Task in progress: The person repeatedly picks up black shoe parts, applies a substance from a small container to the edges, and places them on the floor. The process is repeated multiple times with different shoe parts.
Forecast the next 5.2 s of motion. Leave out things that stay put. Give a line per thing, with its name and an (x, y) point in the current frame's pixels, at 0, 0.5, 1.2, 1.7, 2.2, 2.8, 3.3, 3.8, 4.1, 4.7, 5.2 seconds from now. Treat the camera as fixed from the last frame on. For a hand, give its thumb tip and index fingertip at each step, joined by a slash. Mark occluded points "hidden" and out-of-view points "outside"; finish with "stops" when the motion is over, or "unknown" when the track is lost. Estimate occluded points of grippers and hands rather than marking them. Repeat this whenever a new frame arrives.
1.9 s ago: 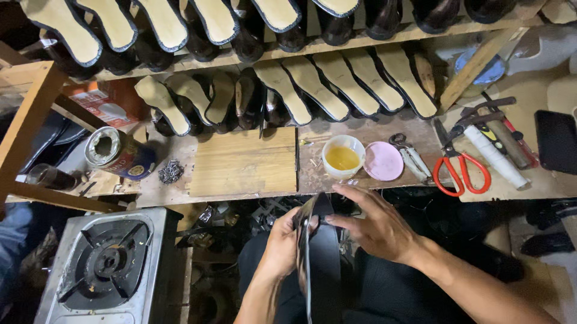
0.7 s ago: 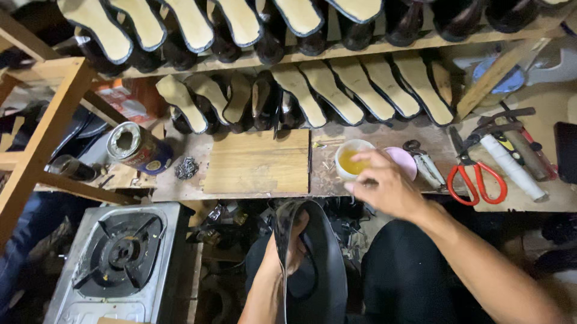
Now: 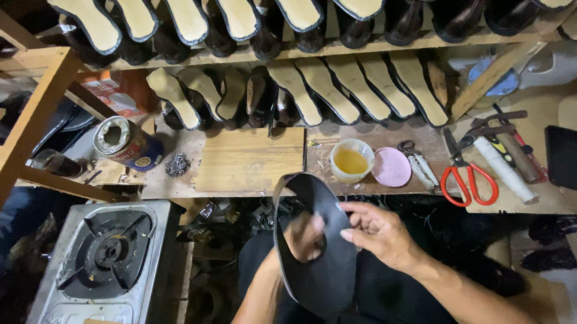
black leather shoe upper: (314, 245) (303, 246) (293, 232) (307, 247) (281, 243) (273, 266) (283, 267) (281, 272) (282, 269) (307, 258) (310, 258)
left hand: (315, 219)/(327, 217) (316, 241)/(330, 237) (313, 224)/(325, 219) (326, 239)/(330, 234) (311, 226)/(315, 234) (303, 237)/(311, 257) (325, 245)/(330, 257) (319, 242)/(326, 258) (314, 231)/(325, 246) (331, 242)/(322, 265) (327, 237)/(323, 261)
right hand: (348, 239)/(340, 213) (352, 233)/(335, 226) (354, 248)/(343, 247) (357, 230)/(343, 228) (351, 246)/(348, 209) (344, 181)/(353, 168) (358, 237)/(341, 226) (355, 248)/(340, 239) (353, 262)/(341, 256) (359, 239)/(348, 228) (360, 241)/(346, 238)

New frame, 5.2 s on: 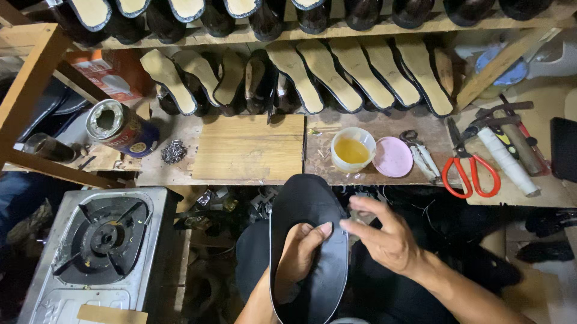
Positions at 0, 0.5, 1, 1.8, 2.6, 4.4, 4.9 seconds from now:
black leather shoe upper: (308, 248) (299, 236) (293, 228) (310, 215) (301, 226) outside outside
left hand: (326, 227)/(321, 251) (318, 228)/(322, 224) (312, 218)/(307, 214) (317, 207)/(324, 205) (328, 225)/(337, 219) unknown
right hand: (359, 231)/(345, 228) (349, 200)/(346, 178) (343, 208)/(335, 197) (347, 263)/(338, 258) (354, 235)/(341, 233) outside outside

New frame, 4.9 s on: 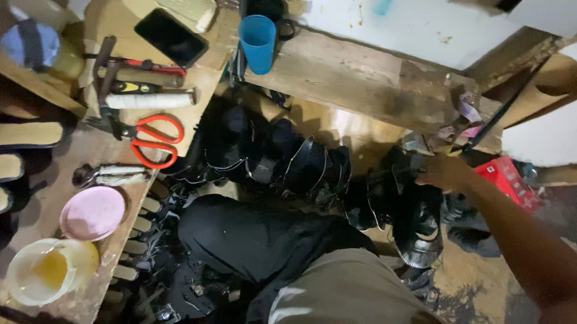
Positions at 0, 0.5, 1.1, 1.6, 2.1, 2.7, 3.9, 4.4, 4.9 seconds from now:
black leather shoe upper: (417, 221) (363, 180) (255, 199) (235, 191) (256, 189) (248, 198) (271, 181) (287, 189) (287, 188)
stack of black shoe uppers: (370, 198) (370, 198) (370, 198) (370, 198) (370, 198) (361, 191) (358, 202) stops
right hand: (408, 185)/(415, 171) (389, 159)/(389, 152) (307, 246)/(312, 197) (370, 212)/(369, 188) (401, 182)/(421, 176) (366, 182)/(385, 158) (393, 215)/(399, 200) (378, 217)/(380, 197) (386, 220)/(384, 209)

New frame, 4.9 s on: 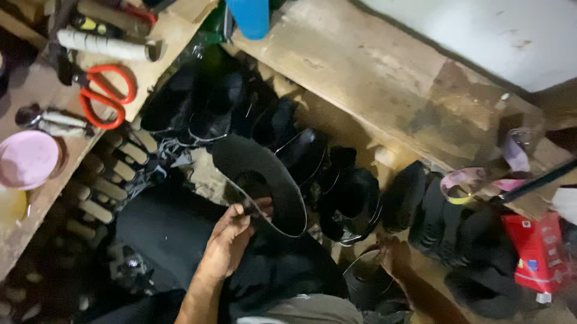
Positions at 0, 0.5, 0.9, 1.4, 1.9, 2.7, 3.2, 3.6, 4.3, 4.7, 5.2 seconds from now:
black leather shoe upper: (260, 184) (247, 185) (244, 184) (241, 184) (242, 186) (311, 197) (298, 171) (299, 165) (328, 156) (342, 188) (346, 195)
black leather shoe upper: (370, 277) (409, 272) (353, 199) (343, 199) (344, 198) (344, 198) (344, 198) (344, 198) (344, 198) hidden hidden
left hand: (245, 219)/(254, 208) (235, 222)/(245, 212) (232, 225)/(243, 211) (231, 222)/(239, 213) (230, 225)/(241, 211) (284, 231)/(296, 213) (249, 215)/(256, 204) (294, 201)/(297, 186) (311, 172)/(311, 163) (345, 193)/(343, 186) (360, 222)/(359, 203)
right hand: (375, 245)/(377, 231) (416, 262)/(421, 242) (360, 253)/(355, 228) (335, 245)/(336, 229) (349, 261)/(344, 244) (346, 195)/(367, 162) (301, 174)/(337, 139) (333, 199)/(343, 166) (338, 203)/(351, 171) (363, 189)/(375, 173) (376, 192)/(387, 182)

